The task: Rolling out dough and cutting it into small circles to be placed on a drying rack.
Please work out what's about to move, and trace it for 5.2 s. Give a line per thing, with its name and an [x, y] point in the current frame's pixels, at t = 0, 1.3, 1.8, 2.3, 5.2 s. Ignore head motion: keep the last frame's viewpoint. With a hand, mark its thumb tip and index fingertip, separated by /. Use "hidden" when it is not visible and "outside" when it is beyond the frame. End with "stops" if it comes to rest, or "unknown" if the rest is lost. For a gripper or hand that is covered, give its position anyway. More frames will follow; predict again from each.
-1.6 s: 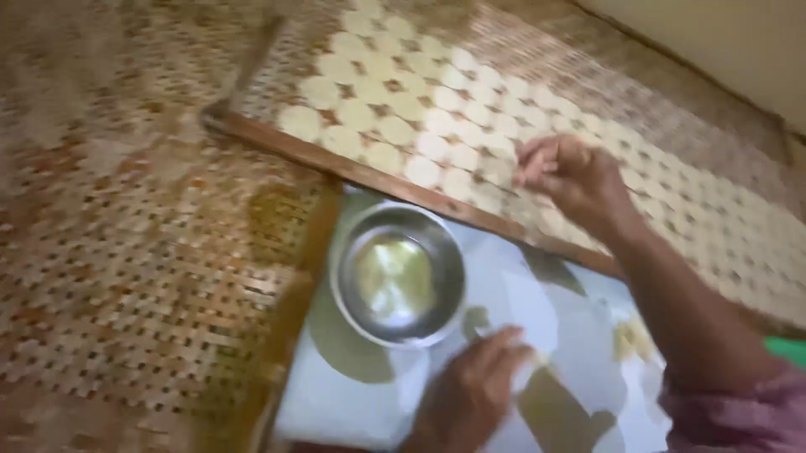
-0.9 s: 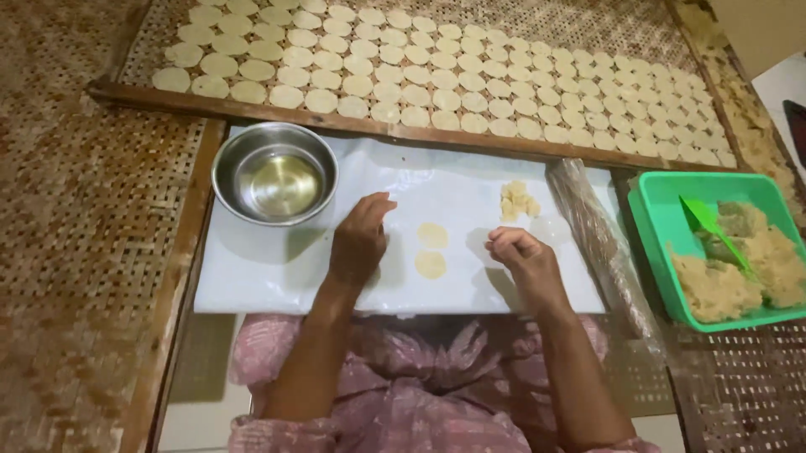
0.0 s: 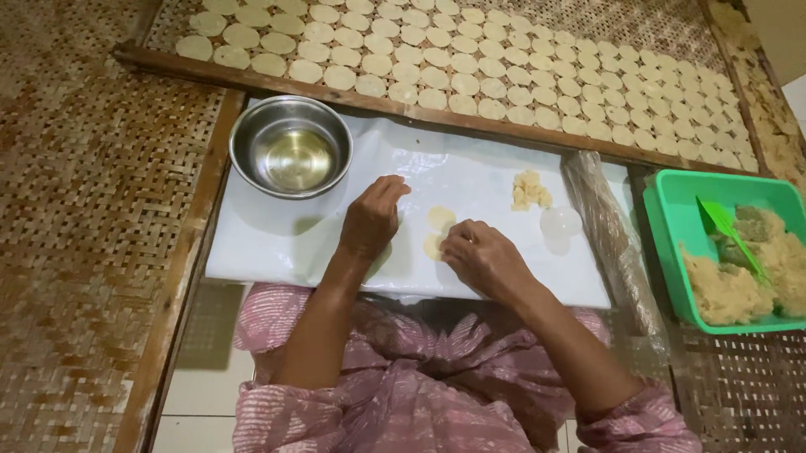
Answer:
flat dough disc: [436, 247] hidden [438, 230] [425, 210] outside
left hand: [388, 198]/[403, 188] [388, 197]/[402, 189] [381, 190]/[392, 175] [377, 190]/[409, 183] unknown
right hand: [446, 259]/[445, 249] [433, 249]/[433, 241] [443, 223]/[436, 226] [451, 200]/[439, 198] outside

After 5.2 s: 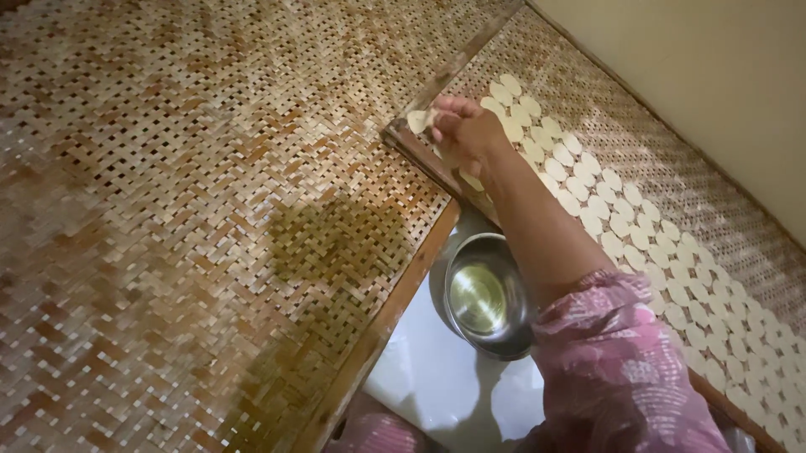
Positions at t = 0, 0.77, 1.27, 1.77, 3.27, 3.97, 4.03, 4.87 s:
flat dough disc: [421, 121] [420, 140] [422, 139] [426, 163] stops
right hand: [440, 116]/[436, 104] [435, 140]/[436, 128] [445, 149]/[439, 131] [505, 178]/[503, 168] outside outside outside outside

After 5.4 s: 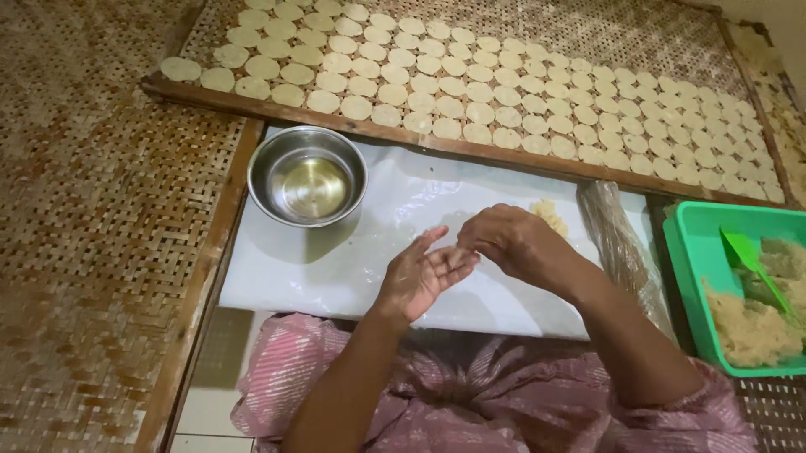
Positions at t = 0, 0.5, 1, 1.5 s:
flat dough disc: [457, 244] [450, 240] [434, 222] [434, 224]
left hand: [427, 234]/[446, 232] [412, 227]/[429, 212] [395, 218]/[414, 198] [406, 220]/[413, 200]
right hand: [471, 248]/[466, 242] [479, 247]/[468, 237] [468, 243]/[460, 202] [459, 226]/[466, 182]

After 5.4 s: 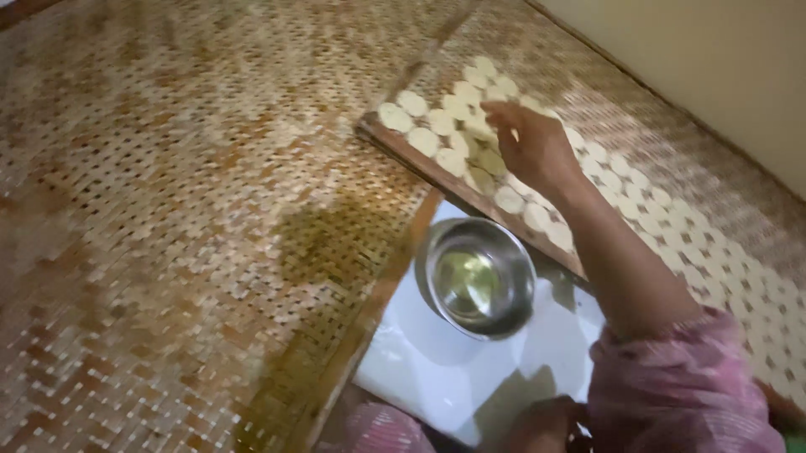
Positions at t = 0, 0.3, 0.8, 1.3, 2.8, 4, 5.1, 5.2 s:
pile of small dough bits: [667, 408] [667, 408] [667, 408] [641, 430] outside stops
left hand: [588, 450]/[590, 440] outside/[608, 450] [629, 452]/[627, 441] [635, 451]/[638, 443] [625, 439]/[623, 419] [621, 444]/[629, 430] stops
right hand: [503, 135]/[484, 106] [728, 317]/[715, 288] outside/[735, 422] outside/[659, 437] outside outside outside outside

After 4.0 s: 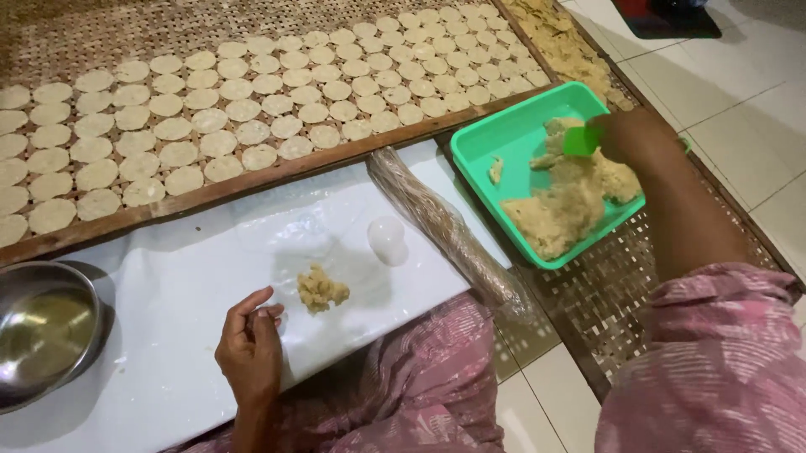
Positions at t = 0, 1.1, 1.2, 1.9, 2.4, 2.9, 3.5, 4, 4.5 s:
green plastic spatula: [596, 140] [615, 121] [616, 112] [593, 123] [587, 125] [578, 129] [584, 132] [591, 136] [577, 145]
left hand: [260, 312]/[266, 292] [260, 312]/[263, 294] [260, 312]/[263, 295] [258, 312]/[262, 298] [252, 318]/[257, 304] [251, 318]/[257, 308] [259, 317]/[263, 304] [255, 312]/[261, 298] [251, 312]/[257, 301]
right hand: [608, 146]/[590, 124] [619, 127]/[615, 113] [620, 119]/[614, 110] [606, 131]/[592, 111] [602, 137]/[587, 117] [591, 138]/[573, 121] [576, 133]/[574, 128] [589, 130]/[595, 128] [581, 150]/[582, 145]

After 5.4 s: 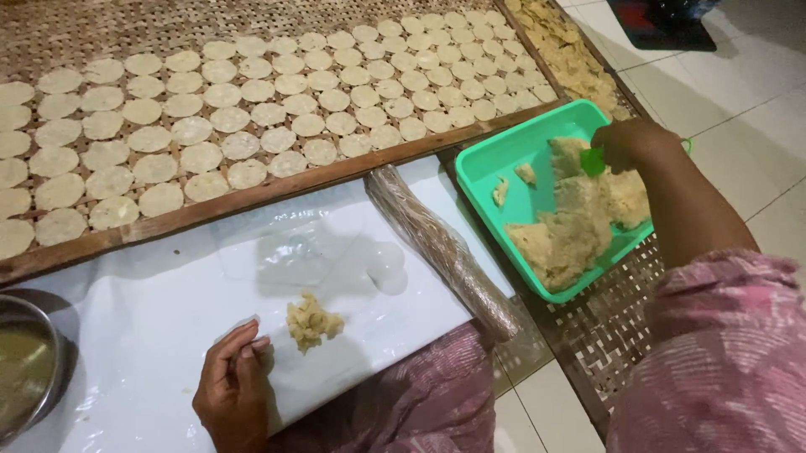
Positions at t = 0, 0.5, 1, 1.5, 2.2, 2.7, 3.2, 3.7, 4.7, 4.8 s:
green plastic spatula: [598, 160] [597, 162] [596, 165] [595, 161] [665, 155] [624, 151] [586, 147] [615, 126] [575, 152] [567, 159]
cut chunk of dough: [568, 156] [568, 156] [568, 156] [568, 156] [568, 156] [577, 147] [560, 134] [555, 135] [554, 136] [549, 137]
right hand: [597, 150]/[606, 161] [594, 164]/[586, 150] [598, 178]/[587, 156] [604, 163]/[588, 153] [592, 156]/[584, 139] [594, 148]/[589, 130] [593, 144]/[587, 133] [619, 139]/[618, 118] [570, 129]/[584, 119] [560, 129]/[575, 114]

